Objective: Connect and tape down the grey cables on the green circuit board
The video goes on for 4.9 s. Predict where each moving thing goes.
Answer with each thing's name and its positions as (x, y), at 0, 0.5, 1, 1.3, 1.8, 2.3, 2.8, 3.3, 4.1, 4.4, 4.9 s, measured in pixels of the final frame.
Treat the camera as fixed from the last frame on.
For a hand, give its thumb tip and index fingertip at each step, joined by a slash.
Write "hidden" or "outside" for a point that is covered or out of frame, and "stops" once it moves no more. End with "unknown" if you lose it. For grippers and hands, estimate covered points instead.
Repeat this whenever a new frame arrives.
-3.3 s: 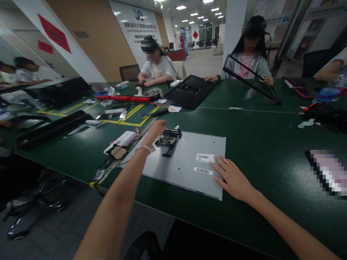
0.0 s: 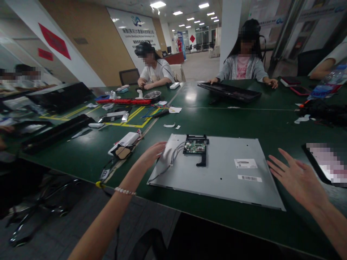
grey metal display panel: (215, 167) (229, 169) (241, 172) stops
green circuit board in black bracket: (195, 147) (195, 147) (195, 147) (195, 147) (220, 151) (232, 159) (233, 162) (236, 163) stops
left hand: (166, 146)/(168, 144) (177, 150)/(180, 147) (191, 158)/(189, 146) (209, 161)/(206, 133) (214, 160)/(217, 136) (226, 171)/(227, 143) (220, 174)/(220, 144) (195, 135)/(193, 122) (175, 127)/(176, 128) (181, 124)/(183, 122) (217, 142)/(219, 141)
right hand: (295, 161)/(281, 150) (308, 162)/(295, 154) (314, 171)/(307, 158) (282, 169)/(281, 153) (254, 160)/(252, 144) (238, 170)/(235, 143) (248, 163)/(244, 145) (253, 158)/(247, 145) (249, 160)/(244, 145) stops

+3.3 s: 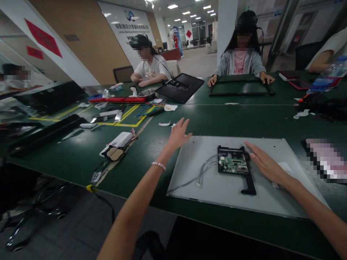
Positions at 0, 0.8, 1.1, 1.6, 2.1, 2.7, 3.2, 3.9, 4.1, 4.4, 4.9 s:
long white tape strip: (164, 124) (163, 122) hidden hidden hidden hidden (212, 134) (209, 142) stops
short white tape piece: (173, 126) hidden hidden hidden hidden hidden (248, 148) (237, 146) stops
left hand: (191, 134)/(188, 120) (170, 126)/(171, 127) (176, 123)/(178, 121) (213, 140)/(216, 140) (220, 143)/(220, 143) (236, 160)/(239, 157) (210, 143)/(212, 144) (222, 174)/(225, 146) (222, 172)/(225, 145) (223, 174)/(225, 144) (199, 178)/(193, 149)
right hand: (251, 157)/(245, 143) (247, 159)/(241, 143) (245, 160)/(241, 145) (247, 160)/(242, 146) (247, 158)/(243, 145) (243, 159)/(241, 158) (255, 152)/(251, 150) (243, 148)/(238, 149) (243, 149)/(238, 149) (242, 149)/(236, 148) (255, 156)/(252, 144)

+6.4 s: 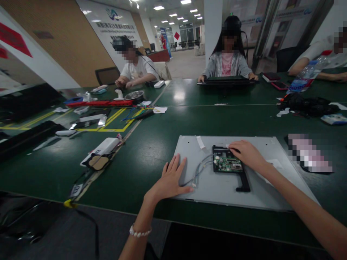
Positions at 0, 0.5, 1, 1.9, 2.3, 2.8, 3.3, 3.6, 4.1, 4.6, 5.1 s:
grey metal display panel: (232, 169) (232, 169) (232, 169) (232, 169) (232, 169) (232, 169) (232, 169) (232, 169) (233, 171) (216, 170) (202, 166)
long white tape strip: (201, 142) (201, 142) (198, 150) (195, 167) (197, 168) (198, 170) (200, 170) (201, 171) (143, 159) stops
left hand: (191, 189)/(186, 159) (193, 188)/(188, 160) (198, 186)/(201, 170) (199, 179)/(204, 171) (198, 177)/(203, 168) (200, 177)/(201, 167) (202, 178)/(201, 167) (199, 176)/(199, 165) (189, 175)/(188, 166) (185, 177)/(184, 169) (184, 178)/(185, 169)
right hand: (231, 150)/(227, 150) (212, 147)/(208, 144) (206, 151)/(202, 153) (207, 190)/(201, 180) (205, 210)/(200, 183) (207, 214)/(202, 187) (287, 182)/(282, 165) (296, 178)/(292, 165) (293, 176)/(291, 165) (267, 196)/(260, 177) (246, 197)/(238, 172)

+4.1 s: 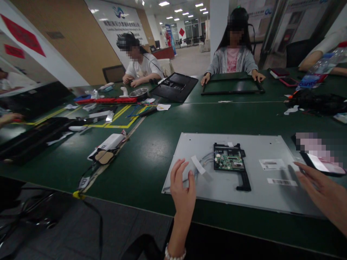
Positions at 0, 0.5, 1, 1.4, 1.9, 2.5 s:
grey metal display panel: (234, 170) (216, 168) (203, 164) (193, 160) (181, 157) (174, 154)
left hand: (189, 172)/(189, 163) (185, 174)/(185, 166) (185, 175)/(186, 166) (185, 174)/(186, 167) (185, 175)/(186, 167) (182, 159)/(182, 149)
right hand: (299, 176)/(297, 166) (269, 196)/(263, 176) (248, 196)/(240, 171) (233, 187)/(227, 164) (212, 181)/(210, 161) (201, 175)/(201, 158)

